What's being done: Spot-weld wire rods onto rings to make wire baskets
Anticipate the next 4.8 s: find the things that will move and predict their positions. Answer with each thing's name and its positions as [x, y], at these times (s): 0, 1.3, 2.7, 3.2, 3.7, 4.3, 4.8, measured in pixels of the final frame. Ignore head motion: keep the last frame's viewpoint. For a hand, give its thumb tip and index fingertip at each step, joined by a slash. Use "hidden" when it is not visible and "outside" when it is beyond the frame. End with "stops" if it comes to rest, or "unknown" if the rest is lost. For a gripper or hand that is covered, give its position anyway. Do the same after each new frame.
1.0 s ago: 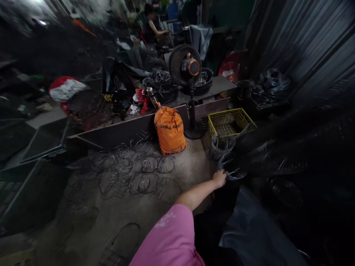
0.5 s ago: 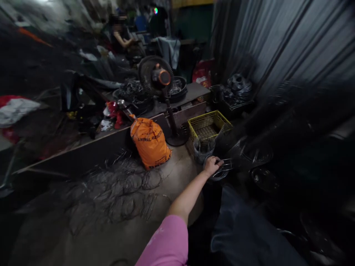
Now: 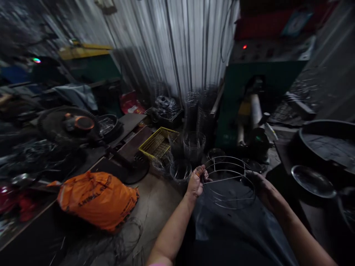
curved wire basket frame: [229, 181] [251, 195] [239, 178] [239, 183] [230, 176] [245, 168] [246, 164]
thin wire rod: hidden hidden [259, 177] [249, 180] [251, 169] [253, 158] [254, 153]
left hand: [204, 166]/[204, 172] [259, 195]/[247, 183] [242, 168]/[238, 166] [243, 178]/[242, 176] [228, 166]/[227, 165] [242, 159]/[239, 157] [243, 154]/[240, 153]
right hand: [261, 181]/[251, 173] outside [272, 180]/[266, 180] [251, 185]/[249, 183] unknown

